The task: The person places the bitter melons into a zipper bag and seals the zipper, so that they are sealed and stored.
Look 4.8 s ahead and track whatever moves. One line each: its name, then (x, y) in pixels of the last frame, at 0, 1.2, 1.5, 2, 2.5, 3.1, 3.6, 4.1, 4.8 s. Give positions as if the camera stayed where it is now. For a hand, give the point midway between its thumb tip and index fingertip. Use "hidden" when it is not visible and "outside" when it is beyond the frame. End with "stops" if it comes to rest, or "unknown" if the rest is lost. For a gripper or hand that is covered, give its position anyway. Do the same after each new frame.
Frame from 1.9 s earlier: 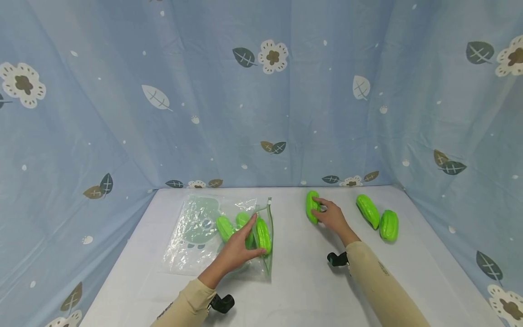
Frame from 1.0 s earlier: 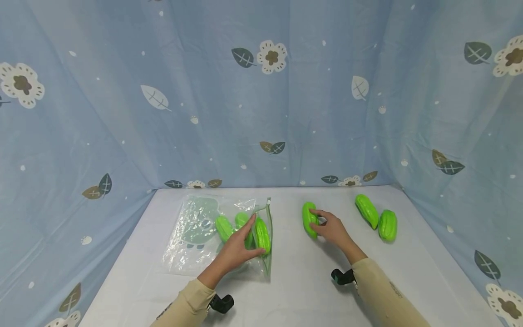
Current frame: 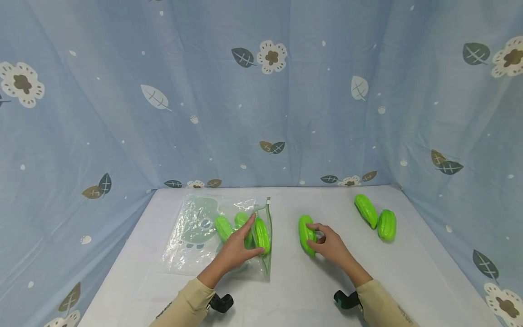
green bitter melon: (307, 235) (307, 239) (307, 239) (307, 239) (303, 239) (297, 240) (290, 239) (285, 238) (280, 237)
right hand: (305, 235) (304, 239) (304, 239) (305, 239) (301, 239) (294, 241) (287, 241) (282, 241) (276, 239)

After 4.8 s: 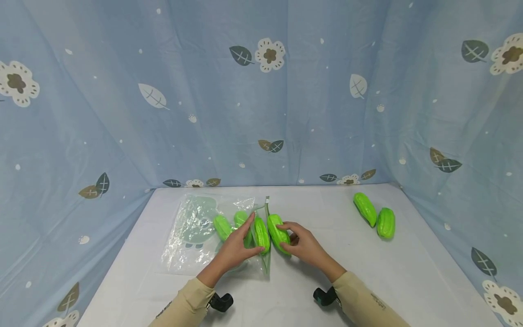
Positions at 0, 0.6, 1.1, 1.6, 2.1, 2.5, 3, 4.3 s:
green bitter melon: (279, 235) (277, 235) (276, 235) (276, 234) (274, 235) (271, 237) (267, 238) (263, 236)
green bitter melon: (261, 236) (261, 236) (261, 236) (261, 236) (259, 235) (255, 236) (252, 236) (243, 234)
green bitter melon: (243, 227) (243, 227) (243, 227) (243, 227) (241, 227) (239, 227) (236, 229) (229, 230)
green bitter melon: (223, 229) (223, 229) (223, 229) (223, 229) (222, 230) (219, 230) (216, 231) (211, 232)
right hand: (275, 238) (273, 238) (273, 240) (272, 238) (272, 237) (268, 238) (266, 238) (262, 235)

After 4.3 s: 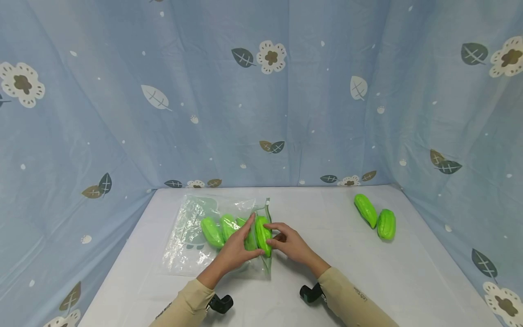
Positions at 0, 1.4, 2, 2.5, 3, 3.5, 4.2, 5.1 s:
right hand: (262, 235) (259, 237) (259, 238) (263, 236) (271, 235) (284, 235) (307, 233) (339, 233)

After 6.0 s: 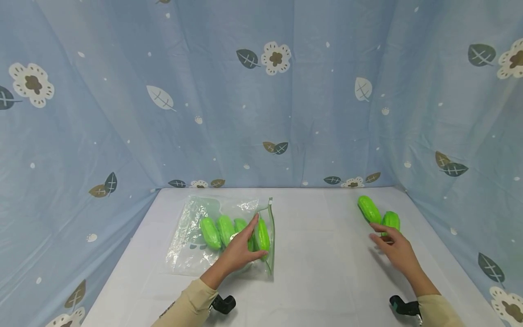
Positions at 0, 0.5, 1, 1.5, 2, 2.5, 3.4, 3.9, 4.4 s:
green bitter melon: (391, 227) (391, 227) (390, 227) (390, 227) (390, 226) (387, 230) (376, 238) (364, 241) (354, 243)
right hand: (371, 232) (384, 227) (391, 226) (391, 227) (390, 227) (387, 231) (375, 239) (363, 243) (351, 246)

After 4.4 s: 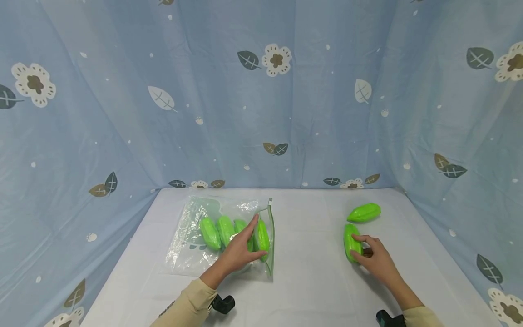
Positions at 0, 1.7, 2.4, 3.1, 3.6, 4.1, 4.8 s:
green bitter melon: (353, 243) (316, 245) (312, 245) (312, 245) (311, 243) (307, 242) (298, 241)
right hand: (350, 247) (313, 249) (308, 249) (308, 248) (308, 246) (304, 246) (296, 247)

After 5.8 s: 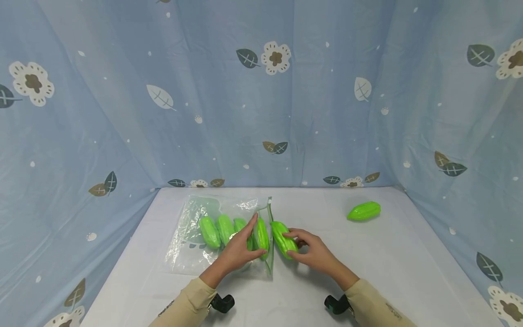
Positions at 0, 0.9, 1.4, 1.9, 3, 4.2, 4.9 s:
green bitter melon: (261, 236) (261, 236) (261, 236) (259, 237) (252, 235) (242, 232) (241, 232)
green bitter melon: (284, 240) (279, 237) (277, 237) (275, 237) (269, 236) (262, 236) (261, 236)
green bitter melon: (244, 233) (244, 233) (244, 233) (241, 234) (233, 235) (227, 235) (226, 235)
green bitter melon: (226, 231) (226, 231) (226, 231) (224, 232) (218, 234) (211, 235) (210, 235)
green bitter melon: (210, 232) (210, 232) (210, 232) (208, 233) (201, 235) (194, 234) (193, 234)
right hand: (282, 246) (275, 242) (274, 242) (272, 242) (268, 238) (260, 239) (260, 240)

